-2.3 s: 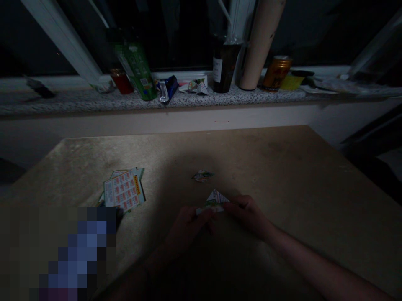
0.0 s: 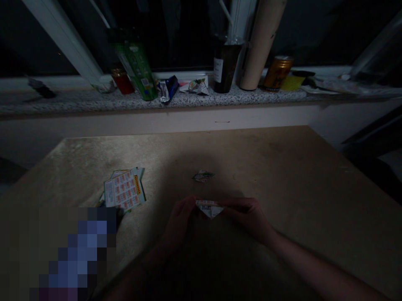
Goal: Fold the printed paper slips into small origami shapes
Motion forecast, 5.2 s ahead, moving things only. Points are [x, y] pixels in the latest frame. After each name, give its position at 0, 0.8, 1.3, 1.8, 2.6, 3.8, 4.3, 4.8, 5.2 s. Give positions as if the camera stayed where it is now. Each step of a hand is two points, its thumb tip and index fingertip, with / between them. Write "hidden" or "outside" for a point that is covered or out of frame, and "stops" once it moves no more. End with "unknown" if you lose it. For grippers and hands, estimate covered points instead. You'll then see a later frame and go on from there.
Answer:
folded printed paper slip: [210, 208] [205, 214] [203, 209] [201, 207] [199, 207] [201, 212] stops
left hand: [195, 198]/[202, 205] [202, 202]/[200, 205] [211, 215]/[208, 218] [211, 212]/[209, 225] [213, 214]/[210, 222] [216, 220]/[214, 227] [217, 222]/[210, 221] stops
right hand: [221, 212]/[217, 204] [221, 221]/[214, 211] [221, 222]/[213, 210] [219, 226]/[212, 212] [220, 226]/[213, 215] [218, 217]/[225, 234] [219, 216]/[223, 230] [219, 218]/[225, 230] [220, 219]/[229, 228]

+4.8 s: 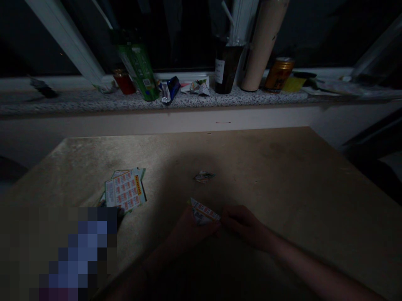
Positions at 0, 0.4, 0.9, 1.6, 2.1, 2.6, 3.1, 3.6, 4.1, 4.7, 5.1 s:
folded printed paper slip: [202, 212] [202, 212] [201, 212] [203, 209] [206, 207] [208, 212] [207, 213] [212, 221] [209, 217] [205, 213] [204, 213]
left hand: [218, 223]/[212, 223] [216, 221]/[210, 222] [216, 221]/[209, 219] [216, 220]/[213, 228] [207, 202]/[211, 209] [212, 205]/[213, 212] [212, 207]/[214, 216] [219, 218]/[218, 227] [221, 216]/[219, 224] [218, 212]/[217, 219] [217, 211]/[216, 223]
right hand: [220, 219]/[226, 232] [221, 220]/[230, 229] [219, 222]/[230, 235] [219, 222]/[223, 231] [218, 226]/[224, 234] [216, 237]/[224, 238] [215, 231]/[224, 237] [220, 212]/[220, 211] [222, 211]/[222, 213] [223, 216]/[217, 214] [222, 214]/[218, 212]

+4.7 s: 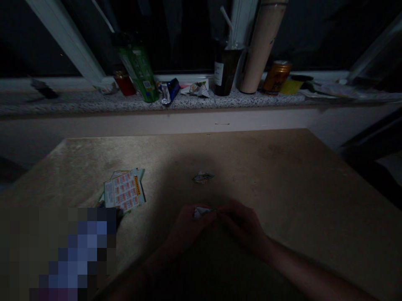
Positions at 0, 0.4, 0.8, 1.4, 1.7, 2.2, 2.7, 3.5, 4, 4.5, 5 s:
folded printed paper slip: [203, 213] [203, 213] [202, 213] [201, 216] [201, 216] [201, 217] [204, 219] [209, 221] [214, 202] stops
left hand: [217, 212]/[216, 219] [216, 211]/[215, 223] [215, 211]/[214, 223] [215, 214]/[214, 222] [213, 213]/[213, 219] [215, 215]/[212, 220] [215, 219]/[215, 223] [208, 210]/[210, 215] [201, 198]/[211, 225] [205, 201]/[210, 224] [203, 200]/[210, 222]
right hand: [221, 216]/[216, 214] [221, 214]/[217, 213] [222, 219]/[216, 214] [225, 227]/[214, 220] [225, 225]/[215, 219] [226, 230]/[215, 224] [217, 220]/[223, 232] [217, 221]/[221, 233] [228, 204]/[228, 214] [227, 204]/[232, 221] [226, 206]/[219, 214]

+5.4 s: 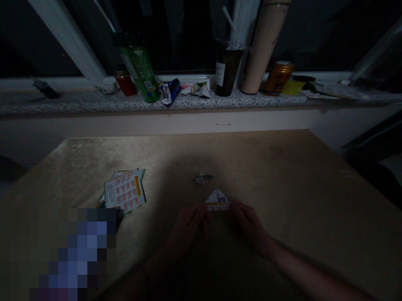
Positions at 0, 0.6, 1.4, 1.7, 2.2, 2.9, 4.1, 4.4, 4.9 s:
folded printed paper slip: [217, 201] [216, 203] [216, 209] [214, 208] [218, 208] [221, 208] [214, 210] [210, 210] [207, 208]
left hand: [205, 203]/[211, 222] [212, 211]/[210, 192] [218, 218]/[213, 200] [218, 216]/[215, 206] [216, 218]/[213, 201] [221, 219]/[221, 206] [210, 207]/[213, 225] [203, 206]/[209, 216] [213, 212]/[215, 228]
right hand: [229, 203]/[226, 216] [226, 208]/[220, 217] [228, 210]/[219, 201] [229, 211]/[225, 200] [230, 209]/[228, 205] [227, 216]/[227, 199] [225, 218]/[219, 200] [223, 220]/[211, 205] [219, 225]/[209, 209]

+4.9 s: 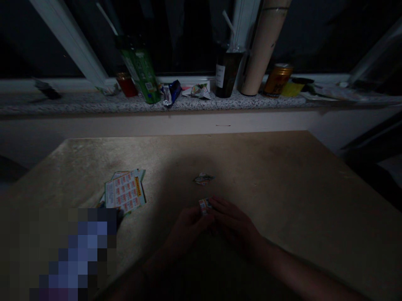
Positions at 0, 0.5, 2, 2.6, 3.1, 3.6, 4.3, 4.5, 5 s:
folded printed paper slip: [207, 208] [210, 207] [218, 219] [220, 228] [221, 230] [218, 223] [216, 217] [215, 215] [215, 208]
left hand: [213, 213]/[215, 228] [216, 215]/[215, 226] [217, 221]/[215, 240] [213, 215]/[215, 229] [213, 216]/[215, 228] [217, 218]/[217, 225] [216, 218]/[218, 226] [215, 217]/[217, 224] [212, 213]/[216, 222]
right hand: [219, 225]/[208, 210] [227, 221]/[216, 207] [221, 211]/[221, 222] [218, 215]/[217, 220] [219, 215]/[218, 220] [221, 212]/[222, 218] [219, 212]/[228, 221] [217, 215]/[221, 220] [220, 215]/[213, 222]

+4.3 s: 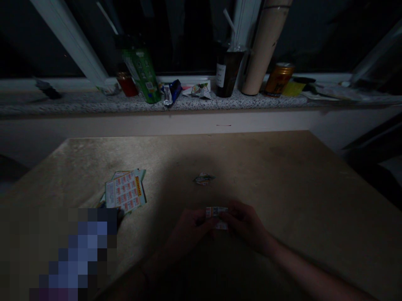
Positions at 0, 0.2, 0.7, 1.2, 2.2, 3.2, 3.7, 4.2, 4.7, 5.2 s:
folded printed paper slip: [217, 217] [215, 215] [216, 208] [215, 209] [218, 214] [215, 215] [212, 214] [216, 214] stops
left hand: [216, 219]/[218, 226] [215, 217]/[217, 224] [213, 213]/[216, 222] [212, 210]/[215, 223] [211, 212]/[214, 198] [220, 236]/[216, 209] [216, 230]/[210, 214] [216, 221]/[211, 211] [212, 213]/[215, 214] [211, 211]/[214, 207]
right hand: [220, 212]/[228, 221] [217, 215]/[221, 220] [220, 215]/[214, 222] [218, 218]/[216, 231] [222, 211]/[222, 206] [220, 228]/[221, 215] [220, 225]/[219, 218] [223, 211]/[222, 217] stops

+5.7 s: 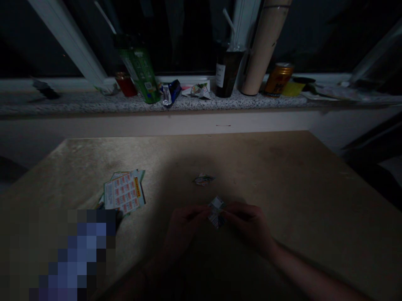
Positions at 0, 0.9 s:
left hand: [208, 211]/[213, 210] [214, 222]/[214, 210]
right hand: [222, 216]/[221, 214] [220, 222]/[215, 220]

